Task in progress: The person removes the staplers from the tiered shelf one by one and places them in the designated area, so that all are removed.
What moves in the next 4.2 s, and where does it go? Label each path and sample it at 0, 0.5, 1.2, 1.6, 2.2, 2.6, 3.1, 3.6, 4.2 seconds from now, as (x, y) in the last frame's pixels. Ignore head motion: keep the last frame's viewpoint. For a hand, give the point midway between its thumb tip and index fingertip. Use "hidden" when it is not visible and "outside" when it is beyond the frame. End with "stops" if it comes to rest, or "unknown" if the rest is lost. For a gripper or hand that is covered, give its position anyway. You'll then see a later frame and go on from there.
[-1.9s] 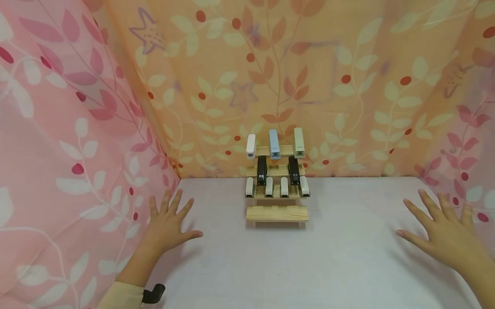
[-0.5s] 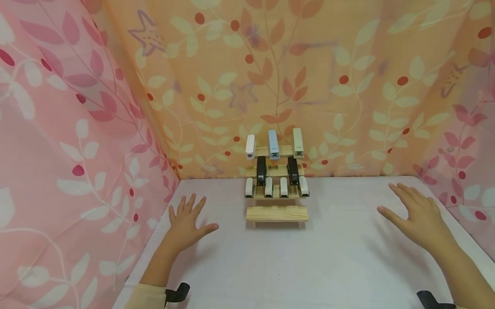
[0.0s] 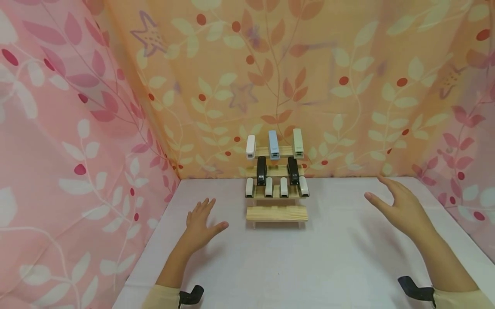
left hand: (220, 212) (226, 212) (236, 213) (243, 215) (247, 215) stops
right hand: (374, 185) (358, 174) (334, 157) (316, 148) (299, 146) (296, 147) (297, 151) (305, 150) (319, 143)

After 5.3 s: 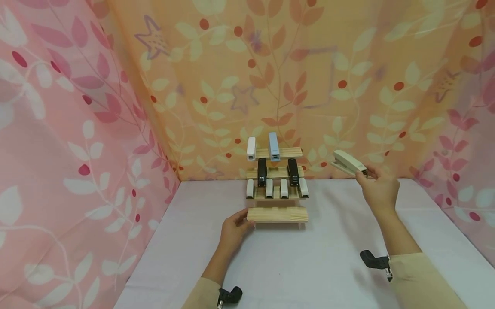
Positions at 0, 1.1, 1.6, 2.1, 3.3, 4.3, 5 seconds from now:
pale green stapler: (349, 164) (337, 189) (334, 193) (333, 194) (330, 200) (329, 202) hidden
right hand: (362, 168) (348, 193) (343, 197) (338, 203) (335, 212) (325, 195) (299, 173)

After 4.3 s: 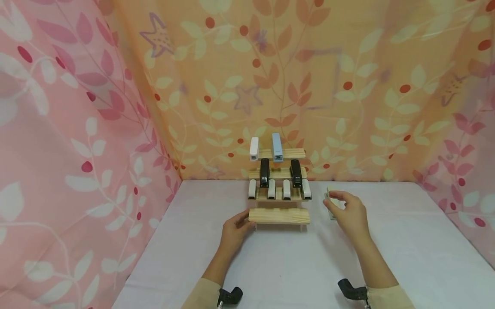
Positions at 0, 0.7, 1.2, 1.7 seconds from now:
right hand: (328, 197) (302, 174) (286, 155) (280, 150)

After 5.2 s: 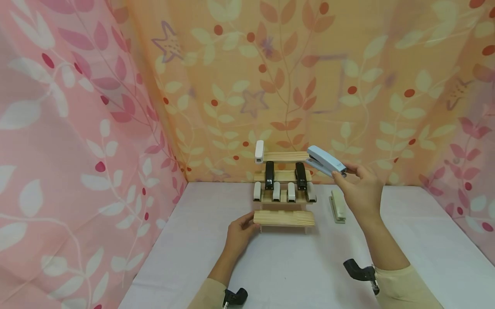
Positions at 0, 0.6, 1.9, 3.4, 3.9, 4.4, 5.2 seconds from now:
light blue stapler: (326, 162) (353, 178) (370, 194) (360, 205) (359, 208) stops
right hand: (338, 169) (368, 186) (382, 200) (368, 216) (366, 222) (366, 221) (364, 196)

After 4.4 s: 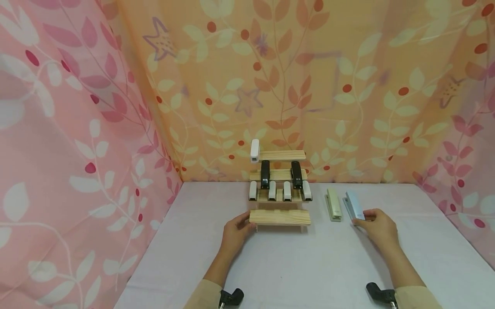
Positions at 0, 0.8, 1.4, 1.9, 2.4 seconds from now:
right hand: (361, 219) (359, 195) (331, 167) (300, 152) (276, 147)

